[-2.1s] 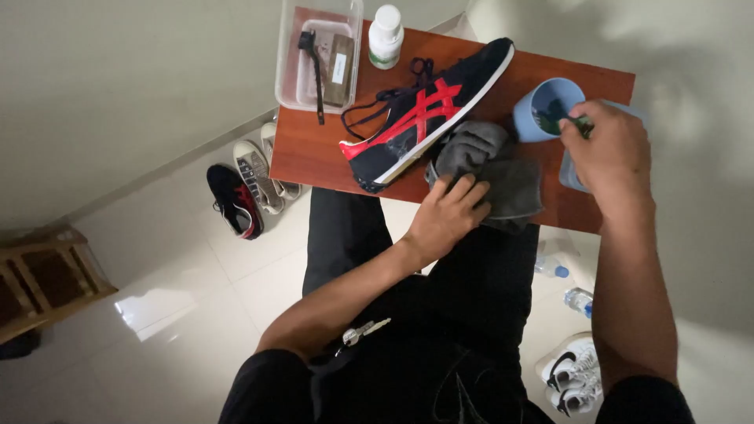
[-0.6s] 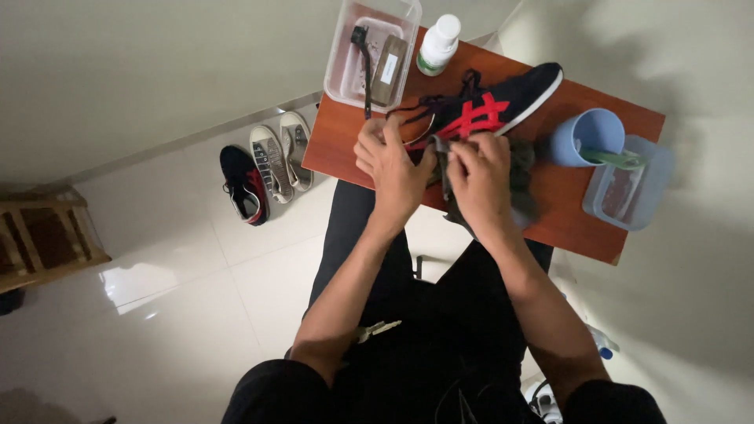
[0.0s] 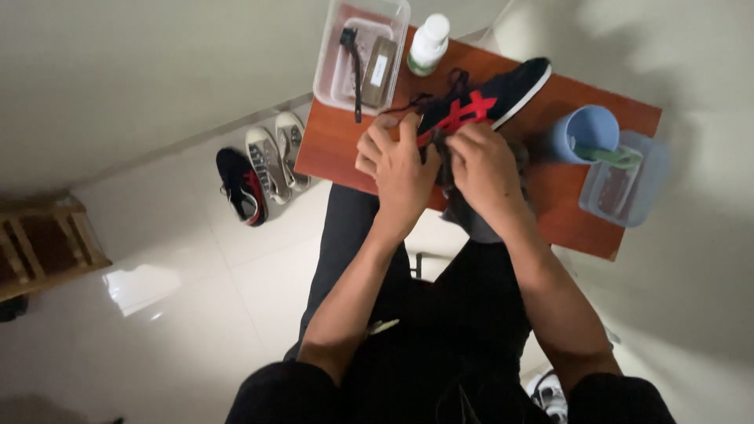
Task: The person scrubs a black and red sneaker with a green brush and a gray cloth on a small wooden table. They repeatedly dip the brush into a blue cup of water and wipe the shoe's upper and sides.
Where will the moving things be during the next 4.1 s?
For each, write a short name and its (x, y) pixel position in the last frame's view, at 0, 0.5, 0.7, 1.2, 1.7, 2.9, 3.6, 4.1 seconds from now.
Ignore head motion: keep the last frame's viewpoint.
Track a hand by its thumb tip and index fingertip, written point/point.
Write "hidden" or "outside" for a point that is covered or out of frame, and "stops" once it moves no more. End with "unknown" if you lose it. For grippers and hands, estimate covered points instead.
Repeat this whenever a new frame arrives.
green brush: (603, 154) (603, 154) (603, 154) (602, 150) (585, 138) (659, 127) (624, 135) (611, 143)
gray cloth: (483, 200) (484, 174) (483, 174) (471, 188) (468, 185) (465, 179) (479, 181) (489, 184)
left hand: (432, 153)/(416, 132) (514, 199)/(521, 182) (519, 202)/(518, 184) (533, 200)/(537, 184) (546, 176)/(558, 164) (537, 201)/(543, 170) (508, 217)/(513, 191) (506, 224)/(512, 196)
right hand: (454, 151)/(450, 148) (529, 182)/(535, 168) (593, 184)/(596, 168) (611, 153)/(615, 151) (598, 146)/(594, 133) (656, 148)/(695, 143) (631, 169)/(640, 188) (607, 179)/(600, 189)

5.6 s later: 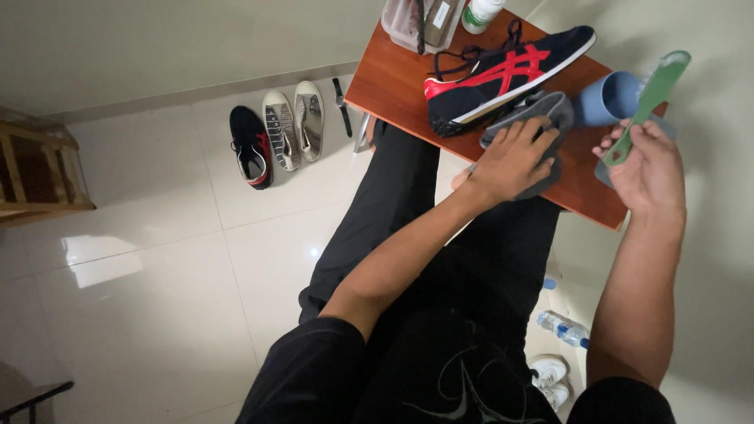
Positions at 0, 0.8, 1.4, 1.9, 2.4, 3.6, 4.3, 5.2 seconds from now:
black and red sneaker: (508, 78) (518, 56) (509, 60) stops
green brush: (648, 104) (607, 48) (508, 78) (539, 53) (522, 70) (535, 58) (522, 73) (556, 54)
left hand: (549, 162)/(557, 131) (508, 82)/(508, 65) (484, 92)/(465, 68) (483, 94)/(465, 79) (483, 95)/(466, 80) (484, 92)/(471, 74) (484, 103)/(469, 89) (484, 96)/(471, 86)
right hand: (631, 125)/(625, 129) (619, 35)/(631, 68) (515, 65)/(531, 81) (559, 29)/(567, 64) (536, 55)/(542, 79) (563, 31)/(571, 61) (541, 62)/(548, 78) (578, 28)/(594, 65)

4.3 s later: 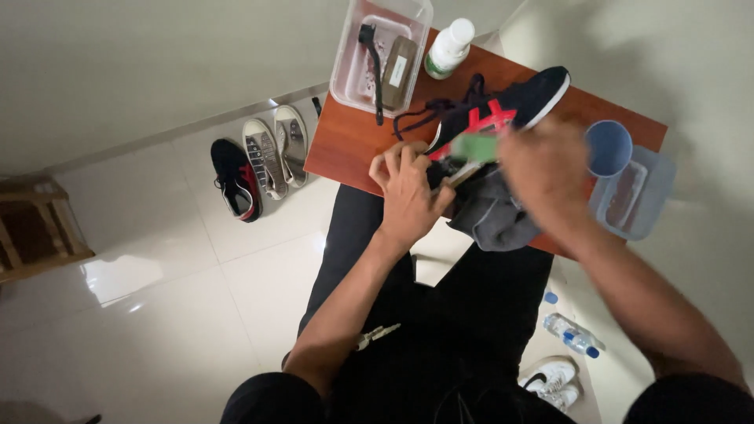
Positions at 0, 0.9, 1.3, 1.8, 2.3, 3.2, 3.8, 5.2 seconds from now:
green brush: (488, 147) (524, 126) (526, 124) (488, 165) (530, 134) (507, 141) (476, 157) (475, 166)
right hand: (507, 137)/(517, 153) (546, 97)/(565, 141) (551, 106)/(565, 132) (504, 152)/(517, 169) (548, 112)/(570, 141) (526, 125)/(540, 153) (488, 143)/(505, 162) (486, 156)/(504, 176)

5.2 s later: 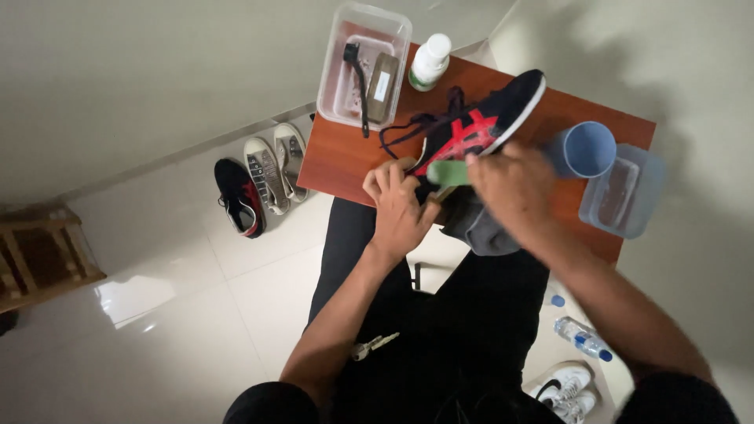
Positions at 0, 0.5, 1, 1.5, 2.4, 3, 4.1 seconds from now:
black and red sneaker: (469, 132) (470, 133) (465, 133) (463, 142) (457, 147) (457, 150) (467, 148)
green brush: (459, 173) (506, 142) (503, 146) (472, 173) (500, 152) (497, 159) (490, 172)
left hand: (435, 200)/(419, 193) (435, 202)/(420, 195) (436, 202)/(426, 182) (430, 201)/(423, 191) (434, 199)/(418, 196) (449, 205)/(416, 198) (457, 211)/(428, 199)
right hand: (469, 163)/(488, 182) (517, 124)/(538, 149) (510, 120)/(545, 154) (481, 148)/(501, 170) (511, 132)/(534, 152) (504, 143)/(531, 164) (500, 160)/(530, 191)

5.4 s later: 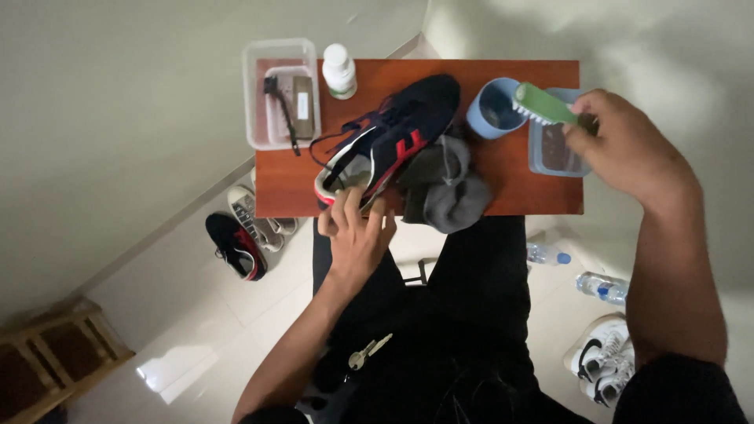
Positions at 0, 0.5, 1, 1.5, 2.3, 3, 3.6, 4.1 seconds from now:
black and red sneaker: (389, 141) (419, 133) stops
green brush: (556, 110) (513, 116) (509, 130) (516, 138) (539, 112) (542, 112) (541, 112) (537, 116)
gray cloth: (445, 185) (454, 197) (451, 192) (425, 179) (448, 182) (480, 176) (472, 174) (465, 164)
blue plastic cup: (496, 108) (496, 108) (499, 126) (511, 129) (508, 108) stops
left hand: (382, 205)/(378, 204) (486, 131)/(488, 114) (488, 153)/(489, 154) (500, 154)/(501, 155) (464, 222)/(462, 172) (477, 185)/(470, 161) (460, 177)/(445, 163) (446, 170)/(436, 144)
right hand: (569, 128)/(572, 113) (534, 124)/(543, 124) (512, 148)/(520, 152) (525, 158)/(533, 157) (563, 119)/(556, 112) (561, 116)/(554, 113) (565, 119)/(550, 114) (559, 121)/(546, 123)

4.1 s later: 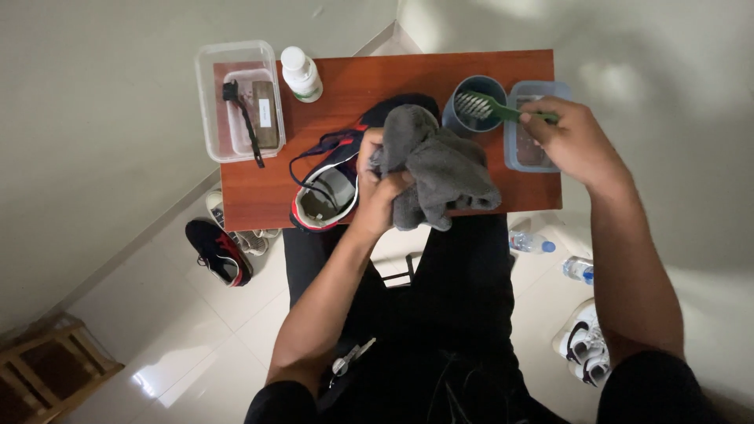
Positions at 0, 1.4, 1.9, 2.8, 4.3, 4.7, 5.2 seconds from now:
black and red sneaker: (348, 163) (348, 163) (348, 163) (348, 163) (323, 175) (320, 177) (326, 166)
green brush: (504, 111) (490, 109) (490, 108) (486, 106) (425, 183) (451, 160) (455, 116)
gray cloth: (431, 165) (500, 165) (504, 158) (487, 178) stops
left hand: (407, 176)/(396, 148) (522, 178)/(529, 182) (523, 191)/(530, 172) (499, 198)/(499, 183) (331, 198)/(323, 195) (331, 201)/(323, 205) (340, 194)/(335, 207)
right hand: (526, 115)/(514, 117) (504, 110)/(491, 120) (497, 106)/(491, 112) (497, 107)/(505, 118) (446, 160)/(431, 151) (451, 170)/(466, 126) (454, 122)/(487, 113)

